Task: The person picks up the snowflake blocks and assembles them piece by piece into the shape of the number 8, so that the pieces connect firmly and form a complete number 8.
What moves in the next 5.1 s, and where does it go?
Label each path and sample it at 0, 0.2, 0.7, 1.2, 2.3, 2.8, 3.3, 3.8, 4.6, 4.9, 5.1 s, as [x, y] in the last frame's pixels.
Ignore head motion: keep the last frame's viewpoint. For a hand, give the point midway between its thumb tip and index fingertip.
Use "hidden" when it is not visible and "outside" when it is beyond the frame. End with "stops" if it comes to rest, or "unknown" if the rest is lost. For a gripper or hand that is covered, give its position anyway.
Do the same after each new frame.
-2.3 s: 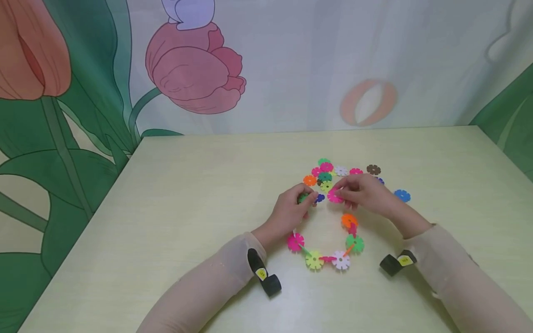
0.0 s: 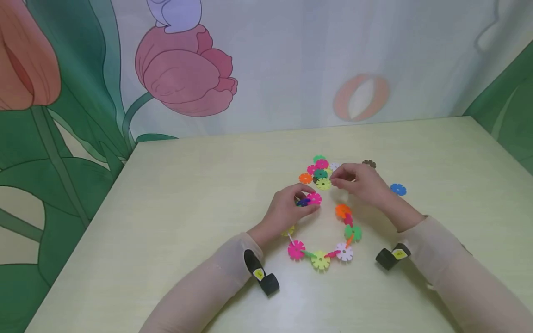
pink snowflake block: [315, 199] [314, 199] [314, 200] [314, 200] [311, 196] [311, 196] [308, 193] [299, 192] stops
yellow snowflake block: [323, 184] [323, 184] [322, 183] [323, 181] [327, 194] [322, 198] [317, 195] stops
left hand: [314, 197] [313, 198] [313, 198] [314, 197] [310, 195] [311, 196] [311, 192] [303, 191] [307, 194] stops
right hand: [327, 180] [330, 176] [319, 182] [321, 180] [325, 195] [319, 200] [316, 196] [328, 204] [317, 198] stops

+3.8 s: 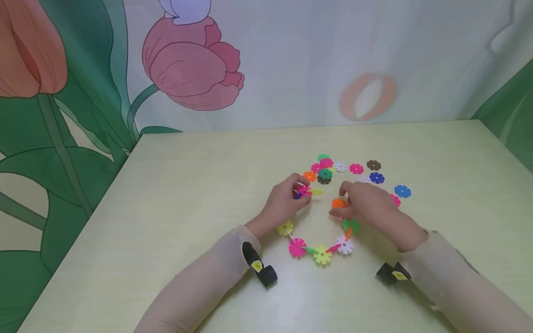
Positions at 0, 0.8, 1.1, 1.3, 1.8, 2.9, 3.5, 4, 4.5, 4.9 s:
ring-shaped snowflake block assembly: [320, 226] [317, 224] [317, 224] [316, 224] [316, 224] [309, 216] [310, 220] [307, 216] [303, 208] [299, 203]
pink snowflake block: [303, 191] [305, 191] [304, 192] [304, 192] [302, 191] [292, 188] [293, 190] [294, 191] [289, 186] [286, 182]
yellow snowflake block: [316, 191] [318, 196] [318, 195] [318, 195] [317, 194] [305, 190] [304, 191] [304, 191] [300, 185] [296, 182]
left hand: [307, 189] [311, 192] [311, 193] [311, 193] [310, 192] [301, 185] [325, 205] [323, 235] [316, 227] [314, 221]
right hand: [331, 203] [321, 197] [320, 196] [319, 197] [317, 197] [324, 183] [340, 178] [361, 194] [368, 198] [378, 199]

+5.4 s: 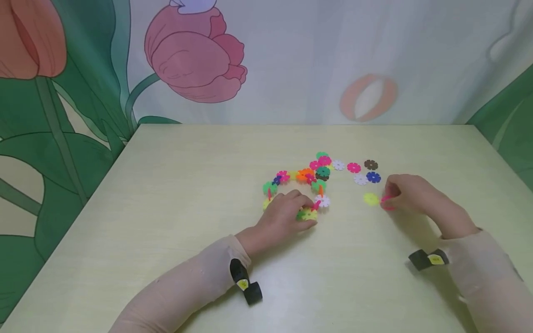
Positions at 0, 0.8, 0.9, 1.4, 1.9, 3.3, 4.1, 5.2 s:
pink snowflake block: [387, 203] [330, 207] [326, 206] [322, 207] [320, 206] [314, 207] stops
white snowflake block: [361, 179] [361, 179] [361, 179] [361, 179] [361, 179] [360, 177] [358, 178] [323, 204]
right hand: [375, 200] [327, 207] [324, 208] [322, 209] [318, 208] [354, 179] [351, 179] [320, 202]

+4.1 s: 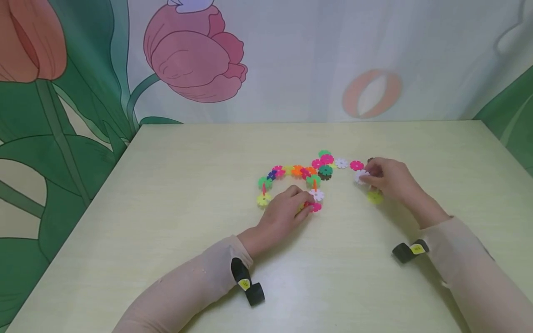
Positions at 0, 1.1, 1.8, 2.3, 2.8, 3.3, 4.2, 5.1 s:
ring-shaped snowflake block assembly: [290, 190] [290, 189] [286, 190] [284, 191] [279, 193] stops
pink snowflake block: [279, 172] [279, 172] [273, 172] [271, 174] [262, 175] stops
yellow snowflake block: [288, 171] [289, 171] [283, 170] [281, 171] [273, 173] stops
pink snowflake block: [316, 207] [314, 205] [308, 204] [307, 207] [303, 206] stops
white snowflake block: [361, 177] [325, 204] [320, 203] [318, 205] [314, 203] stops
dark green snowflake block: [326, 170] [326, 170] [326, 170] [326, 170] [326, 170] [324, 170] [326, 171] [326, 198]
right hand: [354, 177] [323, 202] [318, 202] [317, 201] [328, 177] [321, 169] [323, 169] [324, 198]

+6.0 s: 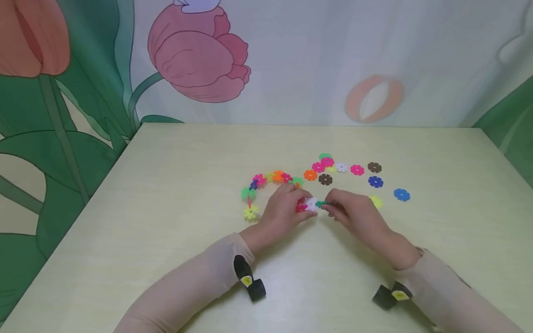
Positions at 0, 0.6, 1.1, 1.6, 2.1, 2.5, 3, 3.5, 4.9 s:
ring-shaped snowflake block assembly: [276, 197] [271, 201] [268, 202] [267, 202] [266, 202] stops
pink snowflake block: [259, 180] [249, 189] [245, 189] [243, 190] [242, 190] [242, 191] [242, 190] [240, 191] [236, 192]
yellow snowflake block: [269, 178] [259, 185] [254, 185] [252, 184] [252, 185] [251, 186] [250, 185] [250, 185] [246, 187]
pink snowflake block: [327, 162] [327, 162] [327, 162] [327, 162] [327, 162] [325, 162] [328, 158] [332, 177] [322, 202]
right hand: [320, 207] [318, 204] [322, 200] [342, 175] [327, 161] [322, 162] [325, 158] [328, 173] [320, 197]

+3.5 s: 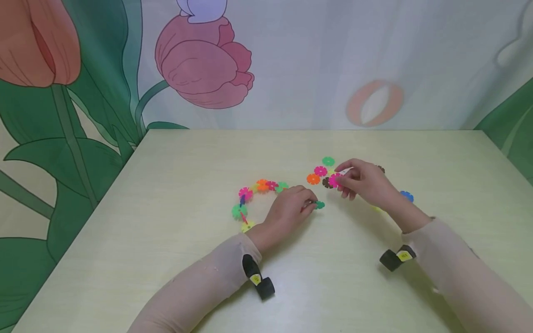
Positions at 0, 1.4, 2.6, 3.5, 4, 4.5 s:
pink snowflake block: [336, 180] [326, 204] [323, 204] stops
brown snowflake block: [381, 169] [381, 169] [381, 169] [377, 170] [376, 167] [368, 165]
right hand: [331, 176] [324, 200] [343, 185] [369, 171] [370, 166] [363, 169]

